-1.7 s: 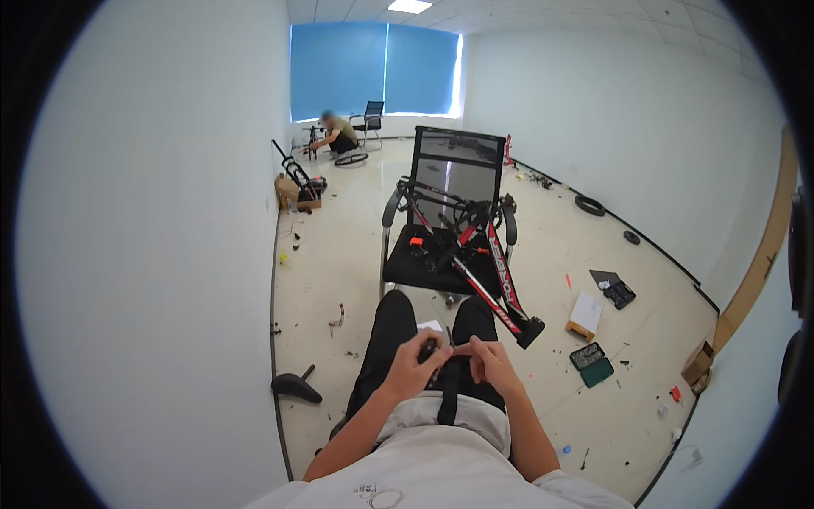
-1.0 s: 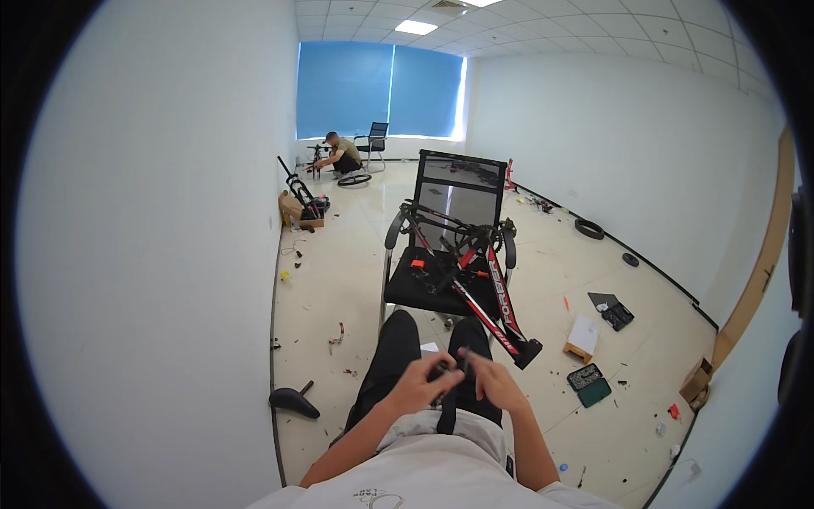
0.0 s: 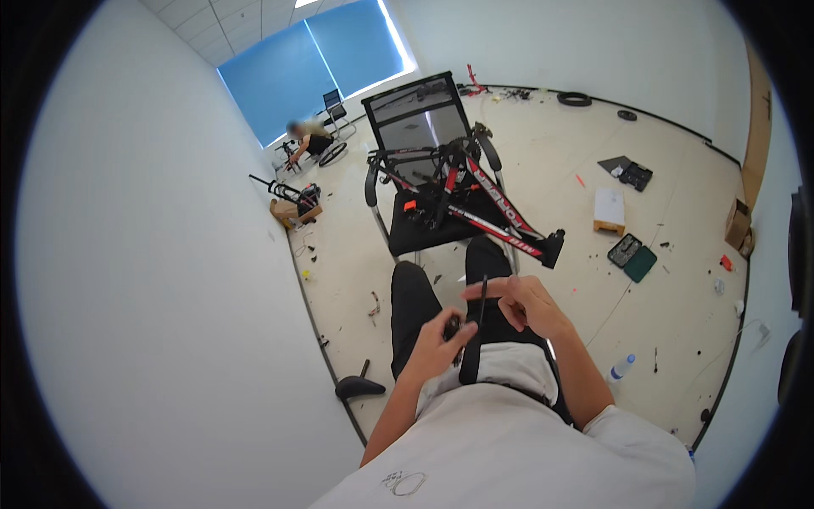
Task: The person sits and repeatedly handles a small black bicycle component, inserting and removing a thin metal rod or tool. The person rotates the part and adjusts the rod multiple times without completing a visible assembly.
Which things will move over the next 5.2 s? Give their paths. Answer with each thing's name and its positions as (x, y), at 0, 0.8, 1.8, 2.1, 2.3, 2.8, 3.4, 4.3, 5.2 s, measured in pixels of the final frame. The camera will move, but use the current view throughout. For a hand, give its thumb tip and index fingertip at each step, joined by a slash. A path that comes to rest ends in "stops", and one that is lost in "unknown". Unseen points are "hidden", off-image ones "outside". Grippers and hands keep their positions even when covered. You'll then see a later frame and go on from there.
small black bicycle brake caliper: (452, 331) (427, 324) (461, 325) (427, 316) (435, 321) (421, 317) (433, 317) (437, 321) (446, 327)
long black hex key: (483, 300) (469, 322) (485, 291) (462, 324) (467, 297) (453, 313) (464, 315) (472, 317) (473, 276)
left hand: (470, 324)/(461, 326) (447, 309)/(442, 314) (479, 324)/(468, 325) (444, 300)/(440, 306) (453, 313)/(448, 317) (446, 308)/(439, 313) (452, 307)/(445, 314) (460, 311)/(452, 318) (468, 321)/(454, 326)
right hand: (502, 280)/(471, 298) (479, 295)/(470, 340) (515, 258)/(471, 290) (489, 328)/(466, 342) (484, 295)/(460, 299) (480, 303)/(458, 323) (480, 301)/(464, 336) (472, 325)/(463, 330) (506, 300)/(460, 288)

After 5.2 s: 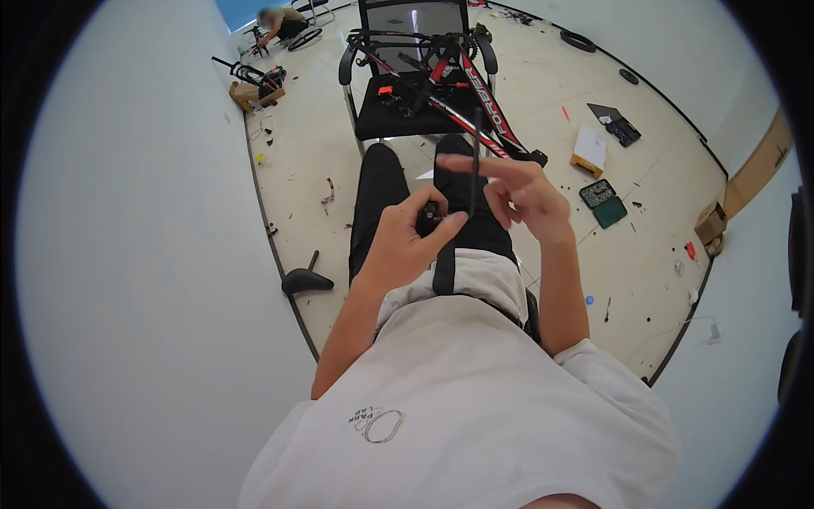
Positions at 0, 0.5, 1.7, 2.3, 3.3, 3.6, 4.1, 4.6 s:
small black bicycle brake caliper: (429, 220) (422, 217) (385, 231) (370, 221) (399, 194) (405, 193) (408, 196) (403, 200)
long black hex key: (476, 163) (462, 156) (444, 204) (450, 210) (479, 215) (489, 215) (494, 224) (473, 268)
left hand: (456, 216)/(437, 221) (447, 209)/(431, 215) (389, 199)/(399, 212) (353, 201)/(369, 203) (404, 184)/(400, 162) (410, 181)/(407, 163) (402, 179)/(407, 160) (399, 189)/(403, 161)
right hand: (513, 200)/(456, 175) (491, 164)/(443, 159) (450, 171)/(428, 199) (423, 214)/(423, 230) (434, 200)/(436, 190) (447, 201)/(449, 193) (448, 204)/(453, 200) (440, 225)/(447, 226)

